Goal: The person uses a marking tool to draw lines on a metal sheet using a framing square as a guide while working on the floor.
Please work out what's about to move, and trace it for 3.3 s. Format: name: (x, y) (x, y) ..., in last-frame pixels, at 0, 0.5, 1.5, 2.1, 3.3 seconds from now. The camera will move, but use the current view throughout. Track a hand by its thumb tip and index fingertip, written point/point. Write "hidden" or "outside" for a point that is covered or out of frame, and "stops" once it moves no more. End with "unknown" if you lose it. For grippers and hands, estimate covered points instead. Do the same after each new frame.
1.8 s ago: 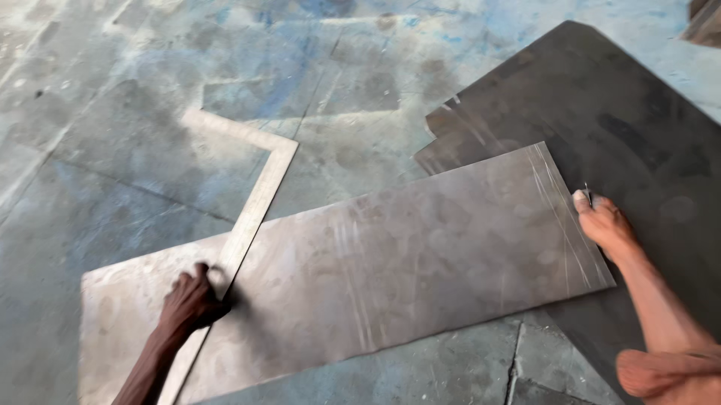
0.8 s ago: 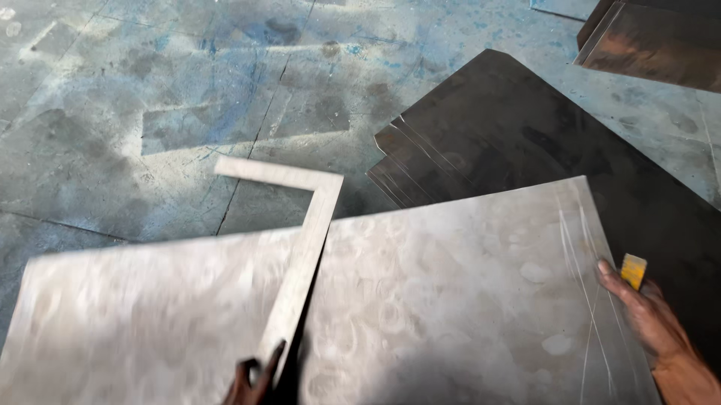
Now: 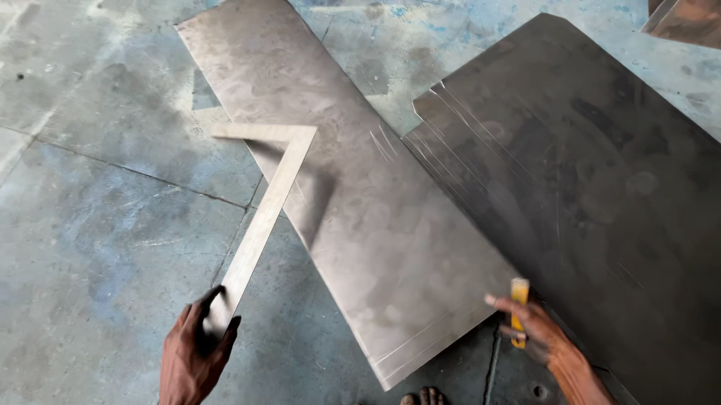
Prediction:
long silver metal sheet: (344, 174) (309, 194) (314, 202) stops
steel framing square: (265, 219) (266, 238) (352, 235) (357, 247) (357, 251)
yellow marking tool: (519, 309) (430, 349) (390, 362) (394, 376) (400, 372)
left hand: (238, 320)/(218, 287) (253, 310)/(231, 294) (360, 213)/(331, 185) (363, 225)/(338, 197) (363, 220)/(337, 194)
right hand: (495, 292)/(498, 286) (419, 349)/(439, 346) (382, 377)/(400, 345) (378, 397)/(403, 343) (384, 396)/(403, 344)

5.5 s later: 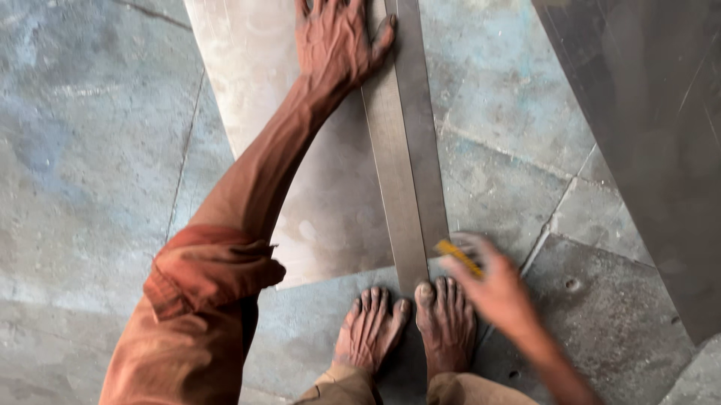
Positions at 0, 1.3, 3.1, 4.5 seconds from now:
steel framing square: hidden (359, 73) (372, 96) (377, 93)
yellow marking tool: (458, 258) (415, 103) (445, 227) (419, 245)
right hand: (444, 269)/(454, 238) (422, 132)/(422, 103) (453, 258)/(452, 224) (393, 282)/(427, 231)

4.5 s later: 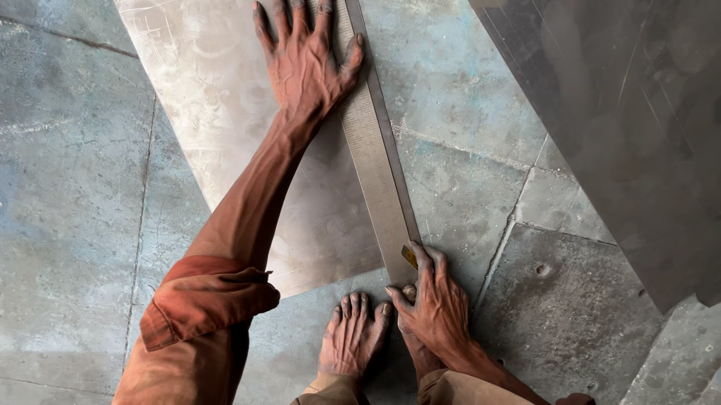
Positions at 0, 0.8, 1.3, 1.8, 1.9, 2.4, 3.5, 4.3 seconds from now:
long silver metal sheet: (270, 79) (270, 79) (270, 79) (270, 79) (270, 79) (270, 79) (270, 79) (279, 28)
steel framing square: (360, 121) (362, 127) (348, 91) (340, 69) (341, 74) (342, 76) (345, 96) (176, 191)
yellow marking tool: (410, 256) (426, 258) (485, 169) outside outside hidden (458, 224) (500, 190)
left hand: (361, 41)/outside (358, 42)/outside (351, 28)/outside (346, 26)/outside (340, 25)/outside (334, 22)/outside outside (208, 212)/(141, 180)
right hand: (389, 293)/(416, 243) (423, 266)/(428, 240) (480, 165)/(475, 165) outside outside (430, 226)/(417, 203) (461, 239)/(474, 222) (475, 212)/(499, 199)

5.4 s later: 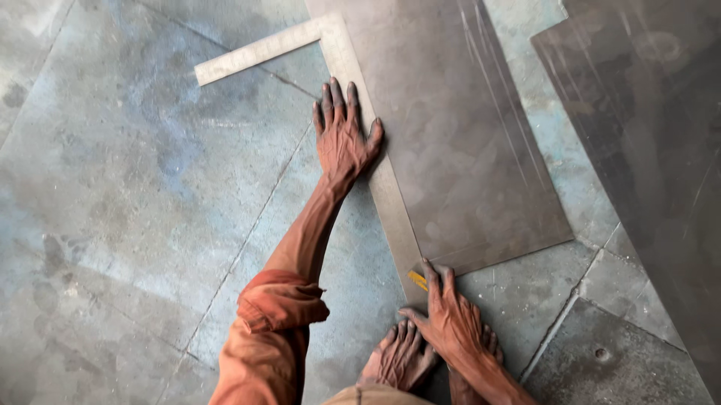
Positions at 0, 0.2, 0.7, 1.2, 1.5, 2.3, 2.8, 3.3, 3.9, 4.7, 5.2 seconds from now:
steel framing square: (379, 174) (378, 166) (376, 168) (376, 166) (375, 168) (378, 163) (381, 161) (382, 167) (362, 121) (354, 122) (355, 126)
yellow marking tool: (419, 280) (418, 275) (423, 281) (425, 279) (420, 303) (430, 291) (432, 287) (436, 286) (426, 95) (447, 213) (459, 285)
left hand: (378, 121)/(348, 82) (378, 120)/(348, 82) (375, 120)/(343, 83) (375, 119)/(342, 82) (369, 101)/(339, 60) (371, 94)/(342, 52) (373, 92)/(344, 54) (372, 87)/(344, 49) (362, 72)/(334, 30) (341, 71)/(329, 31) (339, 69)/(327, 28)
right hand: (402, 313)/(426, 255) (403, 311)/(426, 256) (410, 313)/(431, 263) (414, 308)/(431, 259) (412, 325)/(430, 274) (417, 324)/(438, 271) (419, 320)/(440, 271) (431, 309)/(446, 269) (426, 99)/(425, 88) (423, 222)/(426, 194) (426, 263)/(432, 240)

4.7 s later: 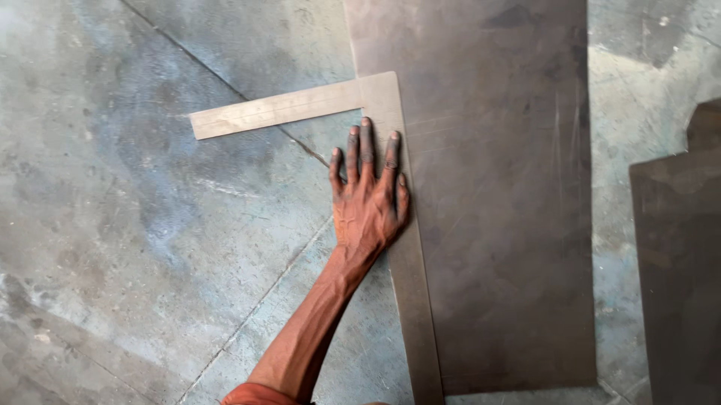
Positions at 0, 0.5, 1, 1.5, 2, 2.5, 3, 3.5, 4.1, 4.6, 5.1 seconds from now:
steel framing square: (406, 247) (404, 246) (408, 254) (407, 249) (401, 252) (400, 246) (400, 245) (399, 250) (401, 251) (404, 251) (390, 262)
yellow marking tool: (488, 353) outside (443, 371) (443, 372) (435, 368) (435, 364) (435, 361) (434, 366) (433, 366) (436, 368) (422, 373)
left hand: (399, 179)/(394, 132) (397, 175)/(392, 129) (381, 128)/(371, 81) (380, 130)/(371, 75) (373, 135)/(366, 70) (371, 131)/(361, 69) (373, 132)/(367, 84) (375, 135)/(375, 103) (378, 129)/(381, 107) (416, 177)/(398, 125) (401, 213)/(361, 163)
right hand: (457, 342)/(465, 306) (451, 381)/(460, 350) (436, 387)/(452, 349) (436, 387)/(454, 352) (428, 383)/(446, 352) (428, 376)/(448, 342) (427, 373)/(448, 338) (426, 378)/(444, 348) (425, 377)/(444, 344) (420, 393)/(452, 347) outside/(433, 351)

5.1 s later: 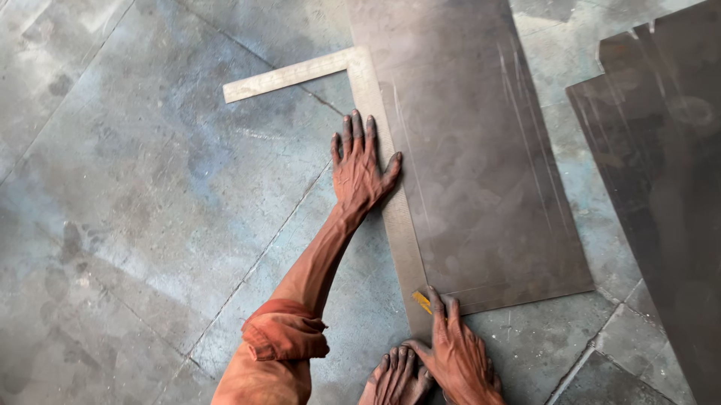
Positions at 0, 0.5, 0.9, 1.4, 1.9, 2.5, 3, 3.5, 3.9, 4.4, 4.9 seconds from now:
steel framing square: (392, 197) (394, 200) (395, 203) (396, 206) (395, 215) (388, 203) (384, 200) (387, 200) (393, 212) stops
yellow marking tool: (424, 303) (421, 307) (420, 313) (423, 315) (482, 310) (490, 303) (416, 125) (433, 315) (435, 307) (420, 334) (414, 326)
left hand: (399, 155)/(367, 116) (401, 157)/(373, 118) (399, 157)/(372, 119) (401, 160)/(373, 122) (400, 155)/(374, 118) (394, 156)/(370, 116) (389, 152)/(367, 113) (383, 147)/(375, 116) (385, 149)/(373, 118) (397, 161)/(369, 123) (395, 163)/(369, 126)
right hand: (409, 344)/(432, 283) (404, 345)/(431, 296) (406, 349)/(430, 303) (407, 347)/(432, 302) (474, 331)/(481, 310) (490, 312)/(491, 299) (421, 147)/(424, 114) (445, 336)/(436, 297) (450, 349)/(447, 320) (423, 361)/(439, 326) (406, 368)/(430, 314)

